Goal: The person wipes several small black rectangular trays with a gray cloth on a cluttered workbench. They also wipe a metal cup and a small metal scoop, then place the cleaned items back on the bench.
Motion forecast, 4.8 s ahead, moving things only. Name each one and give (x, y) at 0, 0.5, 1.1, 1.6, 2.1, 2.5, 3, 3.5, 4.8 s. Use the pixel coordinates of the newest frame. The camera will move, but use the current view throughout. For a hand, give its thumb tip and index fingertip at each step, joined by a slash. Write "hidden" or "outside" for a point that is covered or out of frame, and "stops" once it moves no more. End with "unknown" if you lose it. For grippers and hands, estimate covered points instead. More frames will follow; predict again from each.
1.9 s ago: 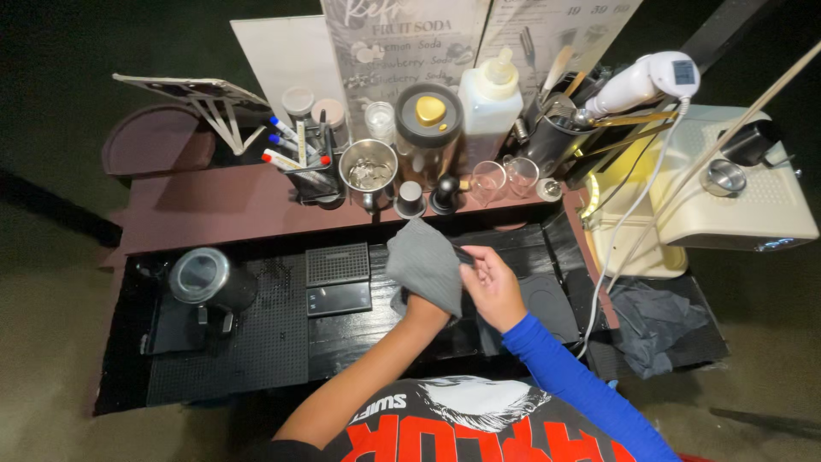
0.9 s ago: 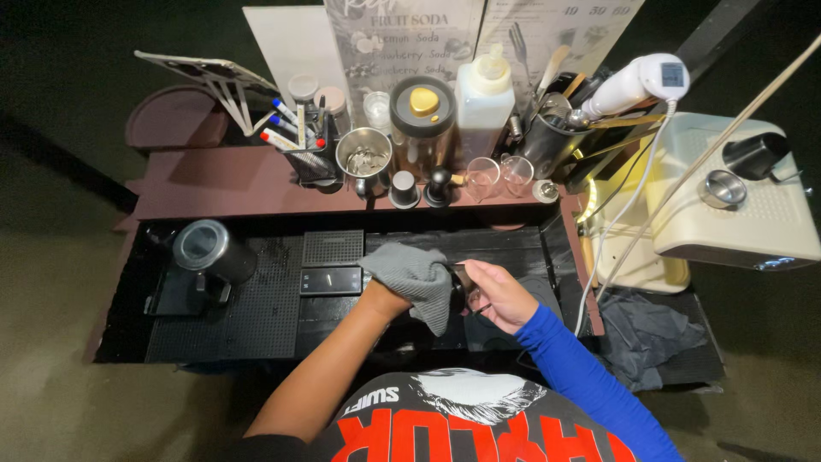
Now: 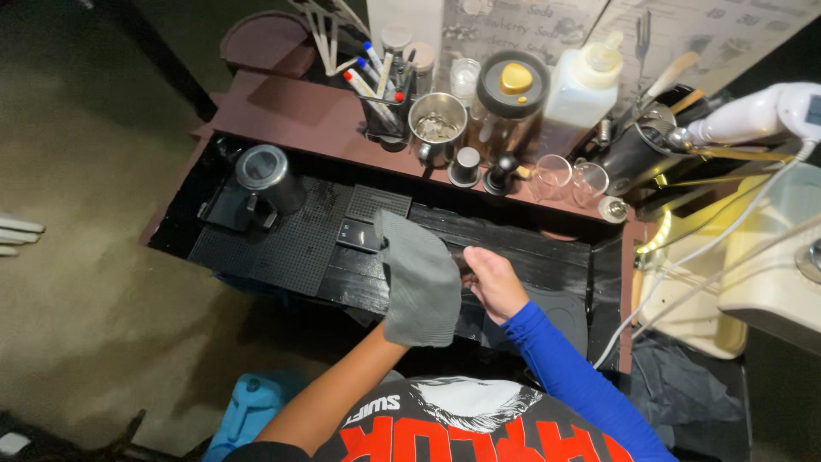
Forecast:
gray cloth: (418, 280) (370, 257) (289, 282) (264, 259) (309, 251) (467, 256) (576, 254) (582, 288) (415, 267)
small black metal cup: (462, 268) (355, 261) (275, 241) (315, 204) (309, 174) stops
silver filter basket: (812, 261) (812, 261) (812, 261) (812, 261) (812, 261) (812, 261) (753, 211) (630, 264) (445, 302)
left hand: (434, 250)/(447, 259) (332, 247)/(368, 250) (253, 239)/(291, 235) (218, 240)/(266, 240) (265, 213)/(315, 227) (435, 198)/(484, 233) (541, 194)/(588, 226) (556, 205)/(609, 239) (414, 239)/(426, 240)
right hand: (467, 253)/(457, 254) (378, 275)/(383, 237) (303, 246)/(309, 232) (307, 208)/(335, 198) (365, 246)/(375, 237) (707, 260)/(704, 264) (724, 212)/(784, 195) (602, 276)/(650, 239) (444, 326)/(454, 281)

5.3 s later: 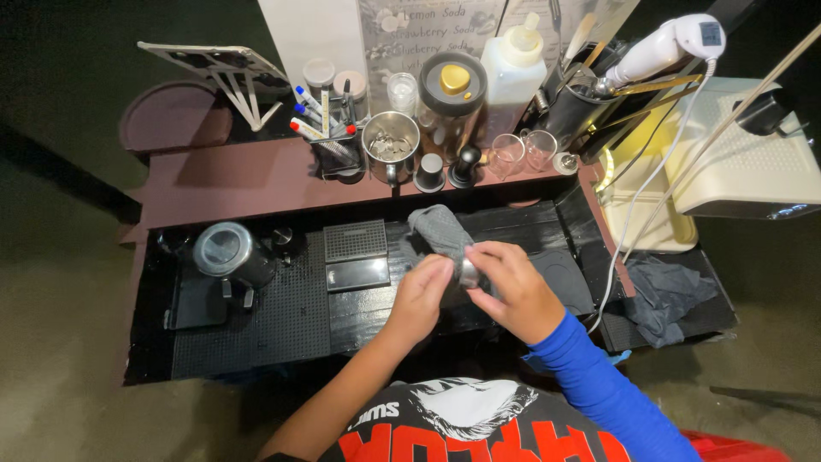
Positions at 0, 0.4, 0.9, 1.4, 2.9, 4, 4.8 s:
gray cloth: (441, 239) (416, 237) (412, 227) (388, 314) (352, 336) (535, 259) (506, 206)
silver filter basket: (468, 271) (443, 265) (424, 260) (359, 272) (204, 209) stops
black metal cup with handle: (766, 112) (766, 112) (766, 112) hidden hidden (703, 111) (582, 222)
left hand: (446, 268)/(456, 267) (417, 268)/(440, 269) (397, 254)/(429, 254) (349, 264)/(373, 255) (324, 312)/(348, 302) (519, 223)/(542, 227) (460, 208)/(535, 219)
right hand: (474, 290)/(471, 249) (446, 288)/(445, 230) (432, 274)/(432, 234) (382, 289)/(371, 252) (343, 233)/(341, 193) (685, 121)/(704, 101) (554, 267)/(546, 239)

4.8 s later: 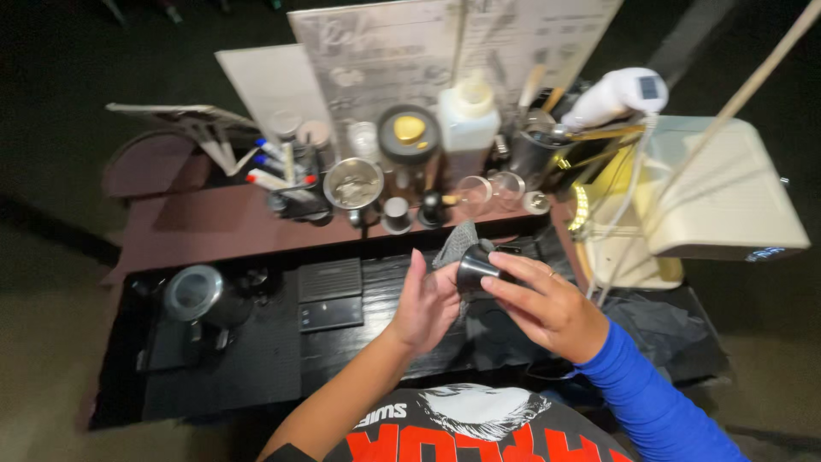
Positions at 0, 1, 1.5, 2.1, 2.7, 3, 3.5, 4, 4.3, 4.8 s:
gray cloth: (458, 246) (276, 401) (298, 321) (302, 379) (311, 336) (326, 365) (269, 424) (228, 420) (215, 432) (205, 452)
black metal cup with handle: (477, 268) (234, 385) (324, 361) (296, 335) (339, 324) (336, 325) (264, 304) (258, 326) (240, 335) (240, 335)
white sign with stick stand: (190, 131) (190, 131) (190, 131) (190, 131) (190, 131) (190, 131) (190, 131) (190, 131) (190, 131) (186, 207)
left hand: (413, 249)/(487, 258) (203, 377)/(309, 353) (314, 431)/(315, 371) (286, 315)/(309, 301) (340, 344)/(342, 335) (304, 354)/(312, 355) (217, 413)/(229, 400) (189, 400)/(205, 387) (185, 406)/(203, 395) (166, 426)/(182, 413)
right hand: (503, 306)/(487, 279) (298, 394)/(268, 363) (344, 335)/(334, 357) (338, 321)/(329, 295) (353, 297)/(353, 308) (351, 308)/(352, 318) (271, 310)/(284, 288) (264, 320)/(287, 317) (240, 203)/(233, 182) (220, 210)/(216, 201)

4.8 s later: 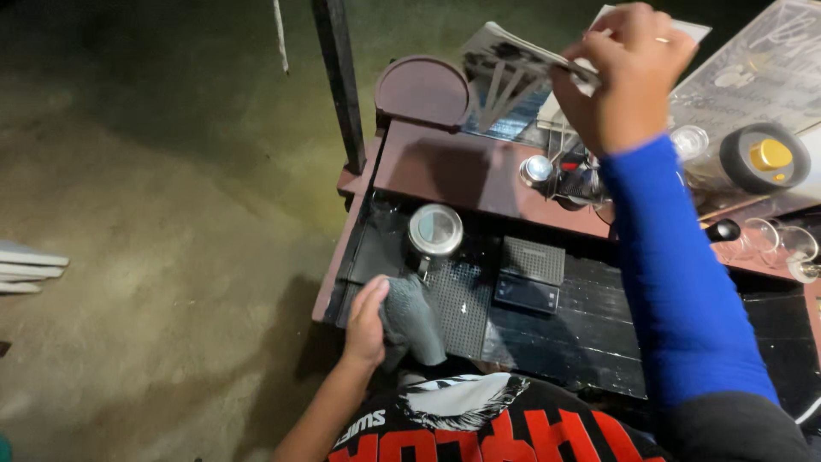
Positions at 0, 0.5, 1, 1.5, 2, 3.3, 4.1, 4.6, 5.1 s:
gray cloth: (410, 321) (439, 353) (468, 386) (454, 382) hidden (389, 400) (600, 349) (661, 215) (628, 291)
white sign with stick stand: (523, 71) (537, 330) (532, 345) (536, 379) (425, 383) hidden hidden hidden hidden
left hand: (381, 286)/(392, 279) (494, 328)/(495, 319) (443, 346)/(461, 333) (383, 363)/(430, 338) (395, 399)/(402, 388) (382, 372)/(387, 376) (598, 350)/(597, 336) (597, 284)/(596, 287) (599, 269)/(600, 274)
right hand: (566, 85)/(578, 72) (562, 265)/(551, 252) (576, 354)/(552, 342) (535, 378)/(512, 375) (459, 382)/(446, 384) (451, 269)/(450, 276) (635, 335)/(607, 323) (634, 221)/(654, 189) (644, 320)/(629, 301)

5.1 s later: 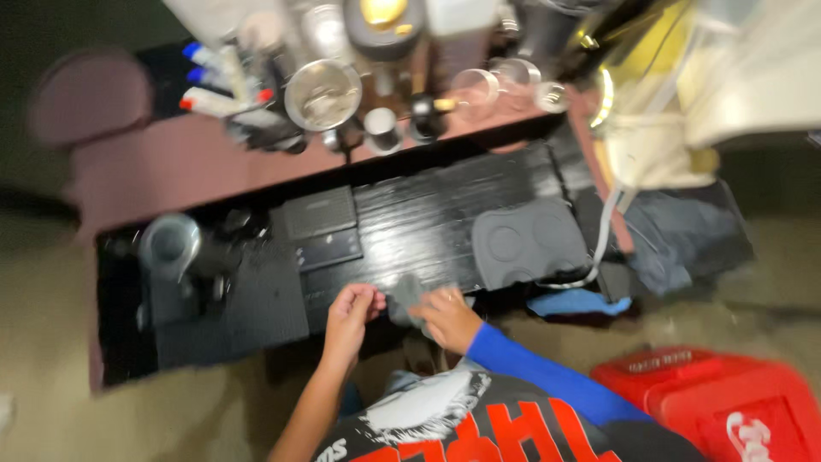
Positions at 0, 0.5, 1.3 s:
gray cloth: (410, 300) (414, 267) (566, 345)
left hand: (368, 294)/(376, 296) (354, 313)/(361, 315) (582, 329)/(578, 304)
right hand: (431, 324)/(412, 311) (411, 278)/(411, 263) (611, 244)/(609, 242)

